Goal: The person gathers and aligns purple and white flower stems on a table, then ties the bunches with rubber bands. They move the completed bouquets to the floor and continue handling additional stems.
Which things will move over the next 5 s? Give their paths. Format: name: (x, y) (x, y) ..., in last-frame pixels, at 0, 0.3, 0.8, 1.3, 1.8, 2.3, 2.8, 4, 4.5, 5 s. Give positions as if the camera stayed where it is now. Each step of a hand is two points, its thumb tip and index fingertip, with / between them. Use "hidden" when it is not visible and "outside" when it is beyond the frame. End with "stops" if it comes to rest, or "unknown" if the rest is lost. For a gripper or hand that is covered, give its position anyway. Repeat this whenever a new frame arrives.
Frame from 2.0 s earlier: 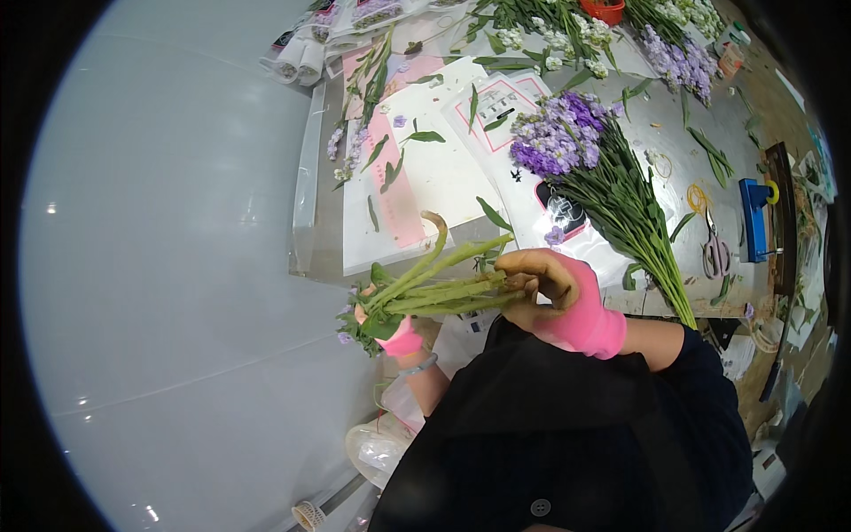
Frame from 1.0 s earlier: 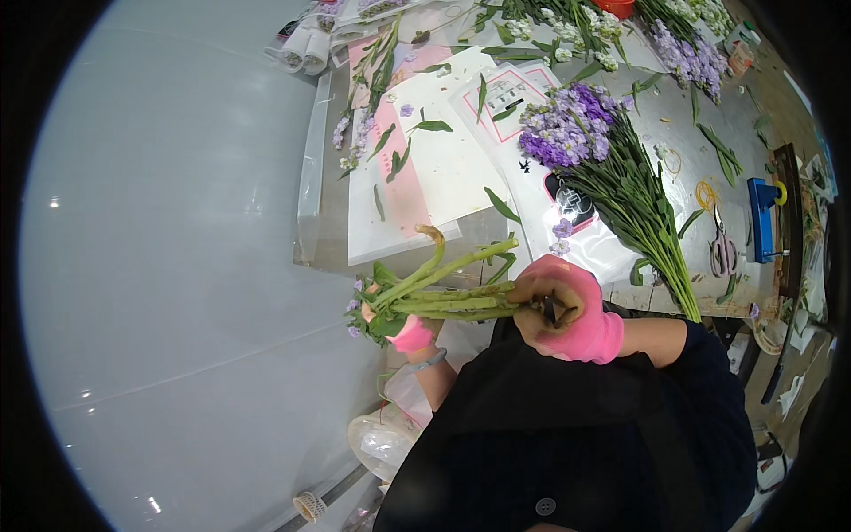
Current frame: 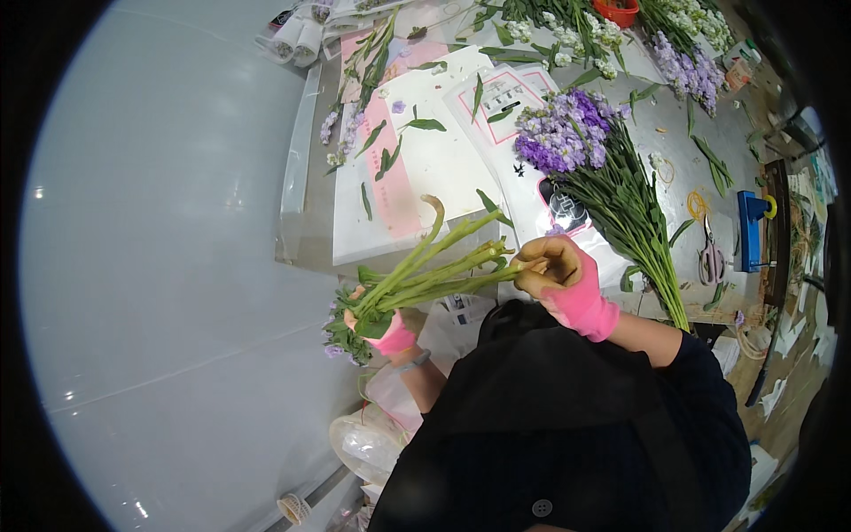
light purple flower bunch: (383, 301) (388, 298) (390, 301) (394, 301) (395, 299) (392, 307) (381, 313) (293, 283) (252, 273) (412, 240)
left hand: (391, 296)/(353, 299) (396, 294)/(363, 294) (392, 299)/(366, 298) (399, 296)/(368, 296) (401, 297)/(368, 296) (394, 304)/(366, 302) (360, 315)/(365, 302) (375, 248)/(376, 236) (327, 262)/(332, 230) (465, 243)/(482, 237)
right hand: (521, 282)/(523, 248) (522, 274)/(514, 248) (519, 268)/(513, 247) (515, 267)/(511, 230) (516, 263)/(509, 242) (515, 274)/(506, 259) (522, 249)/(521, 225) (437, 263)/(433, 239) (445, 269)/(443, 251) (577, 284)/(583, 272)

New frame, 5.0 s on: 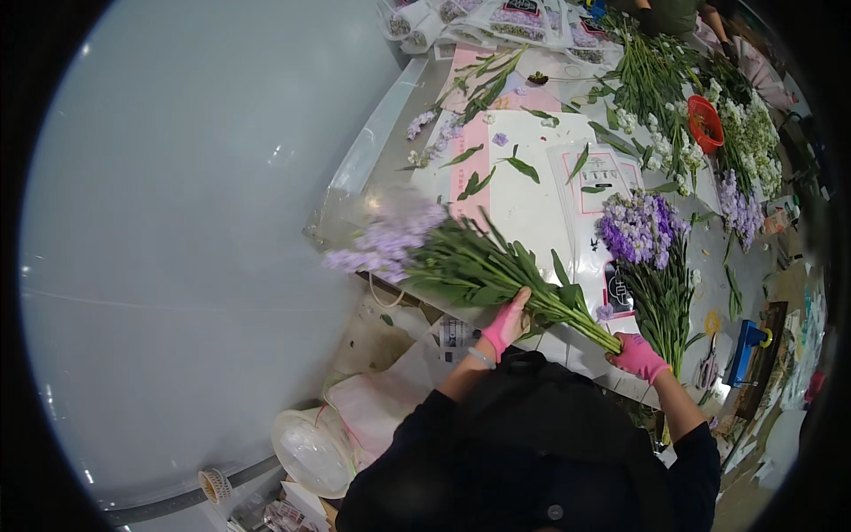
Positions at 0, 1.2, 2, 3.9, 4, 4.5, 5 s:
light purple flower bunch: (472, 269) (489, 273) (486, 277) (497, 271) (501, 248) (493, 239) (508, 248)
thin rubber band: (692, 281) (692, 281) (692, 281) (637, 309) (596, 365) (632, 310) hidden
left hand: (526, 292)/(538, 291) (588, 360)/(585, 342) (586, 340)/(583, 331) (592, 334)/(599, 322) (603, 299)/(606, 289) (599, 283)/(606, 265) (598, 304)/(592, 293)
right hand: (608, 360)/(614, 351) (602, 366)/(607, 353) (712, 277)/(712, 278) (650, 323)/(639, 332) (632, 365)/(631, 372) (673, 333)/(660, 318) (633, 327)/(641, 315)

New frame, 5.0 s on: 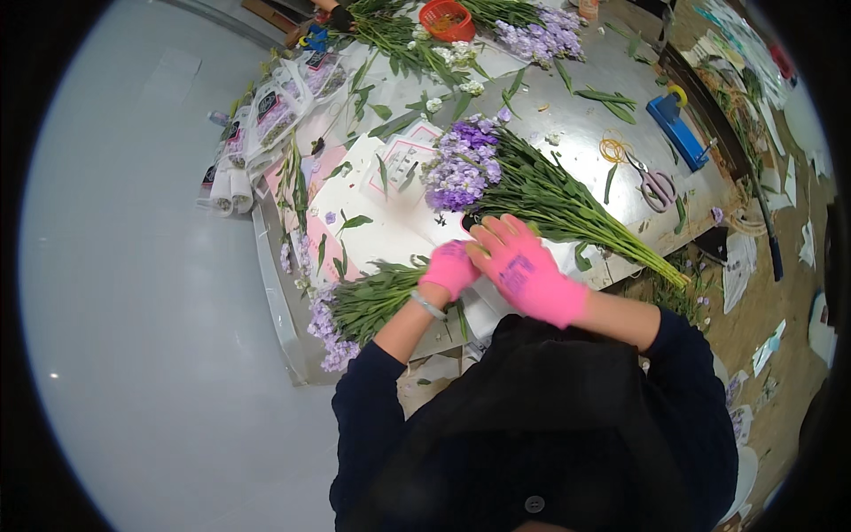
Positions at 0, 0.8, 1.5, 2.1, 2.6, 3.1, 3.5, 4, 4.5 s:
light purple flower bunch: (386, 293) (470, 172) (532, 98) (376, 185) (351, 292) stops
pair of light purple flower stems: (299, 196) (299, 196) (299, 196) (299, 196) (299, 196) (286, 210) (265, 198) (216, 171) (278, 201)
single light purple flower stem: (285, 196) (285, 196) (285, 196) (285, 196) (285, 196) (285, 196) (285, 196) (285, 196) (299, 205)
left hand: (482, 262)/(473, 257) (621, 285)/(635, 254) (501, 276)/(499, 269) (453, 277)/(447, 249) (403, 338)/(401, 338) (415, 339)/(404, 341) (410, 336)/(399, 337) (397, 324)/(397, 331) (405, 334)/(397, 336)
right hand: (496, 265)/(490, 251) (646, 253)/(652, 233) (674, 205)/(678, 194) (573, 224)/(572, 206) (429, 222)/(428, 212) (293, 183)/(281, 183) (270, 170)/(261, 168) (237, 153)/(231, 150) (291, 181)/(289, 180)

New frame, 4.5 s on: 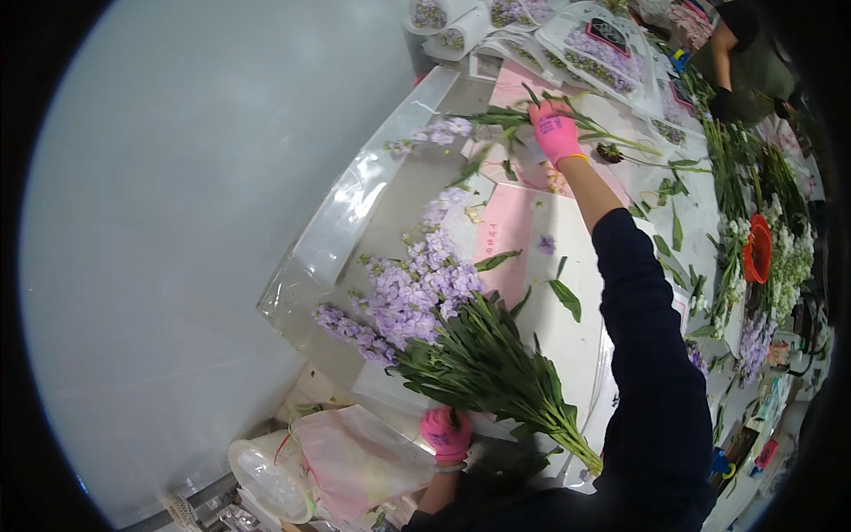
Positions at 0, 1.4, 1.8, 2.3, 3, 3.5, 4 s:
dark and light purple flower bunch: (645, 420) (645, 420) (645, 420) (645, 420) (633, 412) (626, 401) (628, 393)
pair of light purple flower stems: (512, 120) (639, 500) (624, 485) (641, 496) hidden hidden hidden
single light purple flower stem: (503, 141) (612, 464) (708, 430) (694, 459) stops
left hand: (458, 411)/(452, 409) (629, 473)/(638, 464) (613, 460)/(621, 454) (644, 453)/(627, 423) (639, 486)/(646, 492) (633, 477)/(640, 480) (631, 472)/(639, 477)
right hand: (538, 120)/(536, 113) (637, 521)/(654, 506) (683, 515)/(693, 505) (618, 517)/(619, 516) outside/(613, 529) (604, 518)/(603, 516) (608, 522)/(608, 519)

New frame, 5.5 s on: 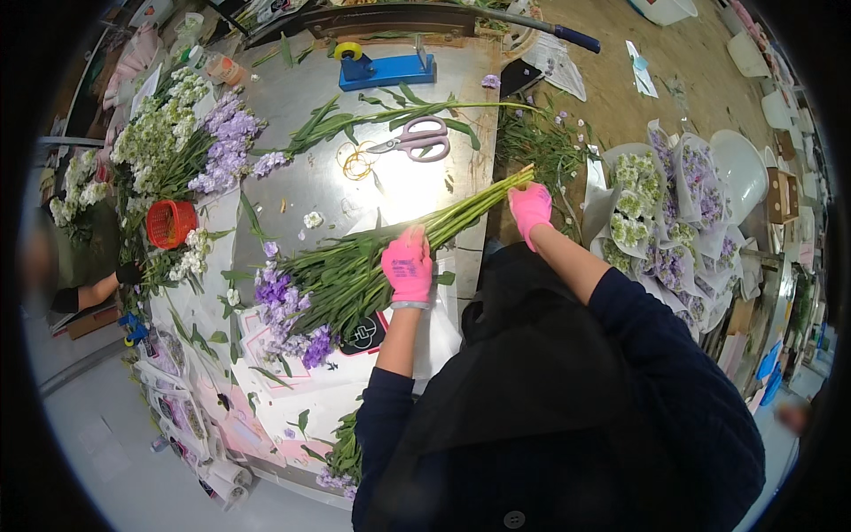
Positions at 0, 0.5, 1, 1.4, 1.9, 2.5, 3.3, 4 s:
right hand: (512, 187)/(518, 190) (504, 187)/(511, 187) (509, 185)/(520, 182) (515, 196)/(517, 193) (487, 212)/(496, 210) (507, 197)/(511, 196) (516, 196)/(518, 195) (526, 184)/(529, 178)

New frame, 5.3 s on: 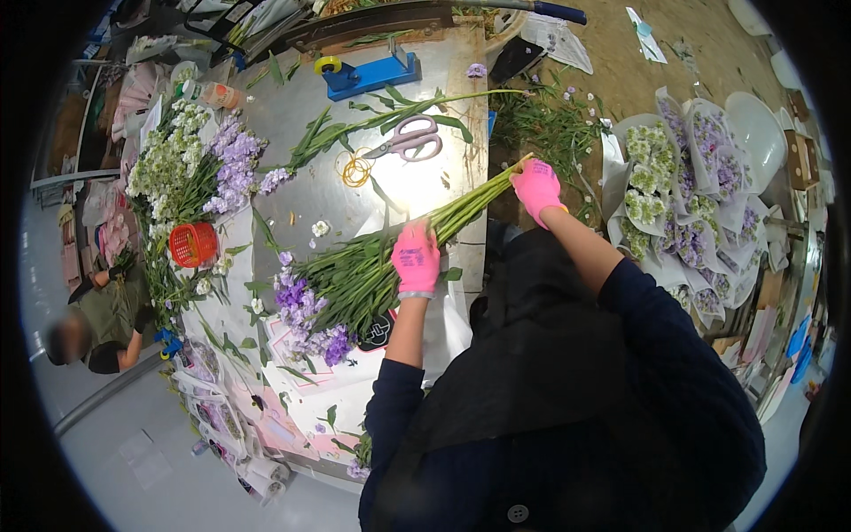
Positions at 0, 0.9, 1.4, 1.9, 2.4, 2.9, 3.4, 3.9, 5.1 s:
left hand: (430, 231)/(427, 221) (444, 234)/(439, 224) (457, 220)/(456, 213) (458, 215)/(456, 216) (457, 210)/(454, 211) (448, 219)/(445, 216) (416, 213)/(409, 212) (284, 271)/(271, 273) (324, 214)/(313, 207)
right hand: (514, 175)/(518, 173) (514, 181)/(519, 178) (526, 181)/(532, 170) (532, 171)/(528, 153) (517, 178)/(517, 164) (520, 167)/(515, 156) stops

